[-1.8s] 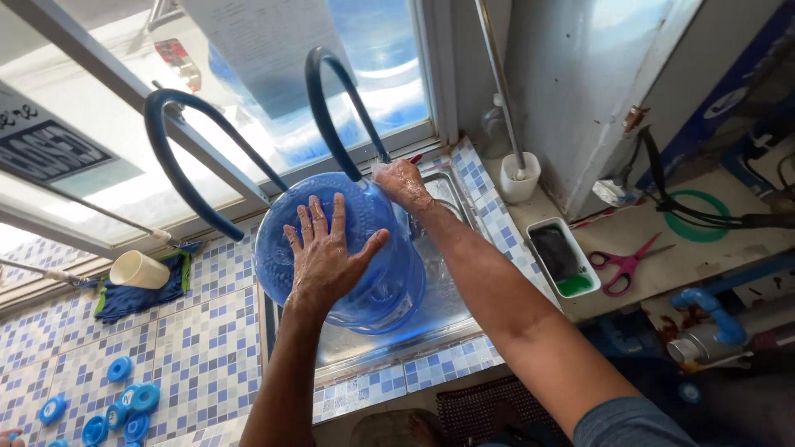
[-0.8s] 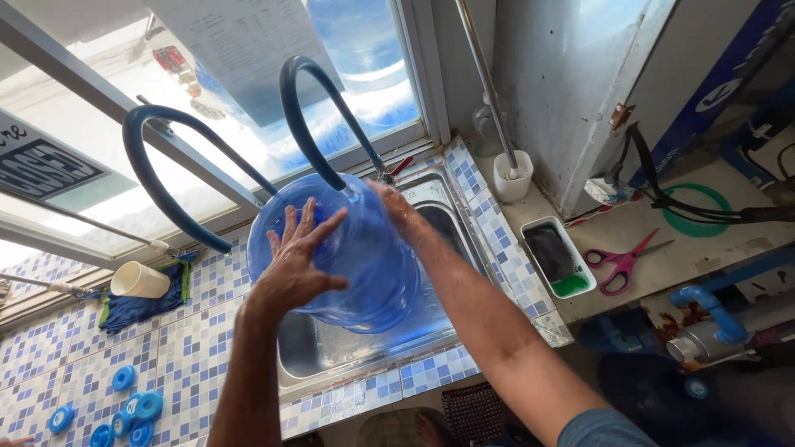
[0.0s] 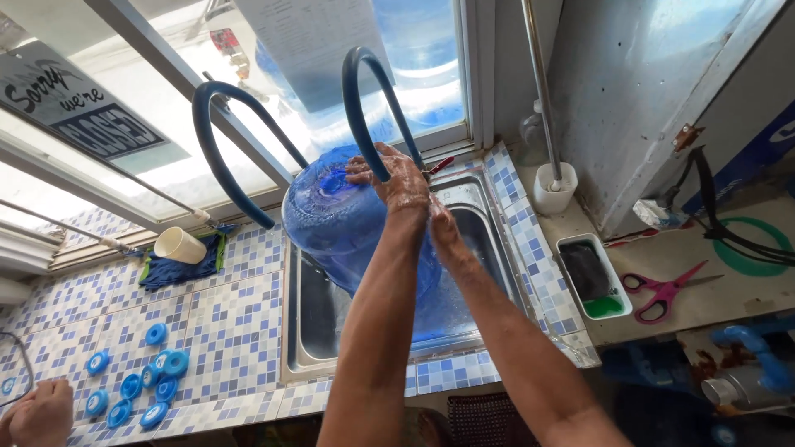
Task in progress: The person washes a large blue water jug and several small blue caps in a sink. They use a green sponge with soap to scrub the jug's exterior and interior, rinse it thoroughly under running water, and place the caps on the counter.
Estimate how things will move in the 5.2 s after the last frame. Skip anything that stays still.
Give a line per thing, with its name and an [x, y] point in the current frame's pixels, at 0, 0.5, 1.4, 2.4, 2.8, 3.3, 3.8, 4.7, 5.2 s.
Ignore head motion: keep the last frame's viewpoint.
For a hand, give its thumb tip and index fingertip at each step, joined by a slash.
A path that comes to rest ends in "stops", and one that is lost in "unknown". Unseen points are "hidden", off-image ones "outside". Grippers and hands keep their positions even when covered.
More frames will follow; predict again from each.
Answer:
large blue water jug: [358, 233] [372, 242] [371, 242] [345, 247] [358, 240] [349, 235] [379, 250] [368, 236] [363, 247]
left hand: [399, 168]/[380, 146] [425, 231]/[363, 187] [404, 209]/[367, 179] [382, 180]/[319, 182] [409, 236]/[372, 180] [396, 187]/[337, 178] [408, 249]/[372, 200] [422, 180]/[384, 162] [432, 241]/[363, 206]
right hand: [428, 203]/[423, 197] [457, 168]/[467, 139] [383, 160]/[372, 169] [384, 185]/[379, 171] [363, 151]/[358, 162] [434, 248]/[427, 236] [408, 164]/[390, 164] [423, 199]/[416, 203] [372, 178]/[370, 167]

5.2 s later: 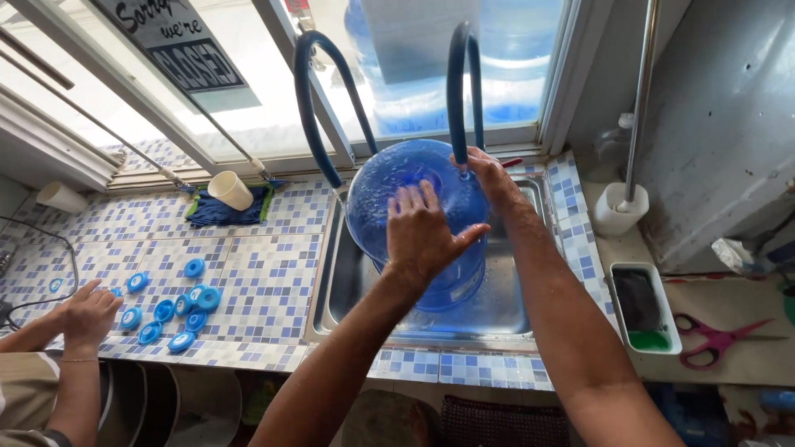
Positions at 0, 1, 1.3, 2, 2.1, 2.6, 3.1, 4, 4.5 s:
large blue water jug: [417, 223] [412, 213] [409, 224] [396, 218] [391, 216] [385, 214] [412, 228] [422, 215] [418, 226]
left hand: [490, 231]/[425, 183] [473, 166]/[420, 136] [477, 211]/[460, 164] [439, 185]/[410, 158] [429, 174]/[396, 155] [422, 159]/[377, 153] [435, 229]/[431, 178] [491, 224]/[473, 175] [423, 280]/[447, 211]
right hand: [445, 156]/[440, 146] [487, 168]/[477, 154] [457, 155]/[445, 161] [434, 134]/[425, 145] [432, 139]/[416, 145] [461, 190]/[460, 174] [479, 174]/[475, 171] [509, 179]/[483, 185] [448, 158]/[460, 151]

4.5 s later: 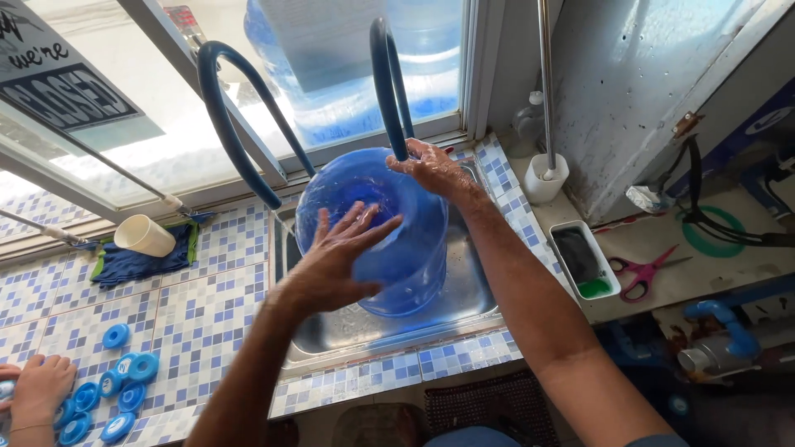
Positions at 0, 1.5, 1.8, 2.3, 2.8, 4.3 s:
large blue water jug: [374, 230] [345, 233] [344, 227] [366, 228] [366, 219] [367, 217]
left hand: [392, 282]/[401, 207] [391, 171]/[316, 174] [381, 163]/[310, 170] [399, 251]/[381, 179] [432, 170]/[375, 153] [425, 223]/[377, 181]
right hand: [389, 156]/[397, 147] [381, 173]/[391, 182] [383, 188]/[395, 185] [421, 165]/[414, 174] [424, 185]/[417, 171] [459, 182]/[452, 165]

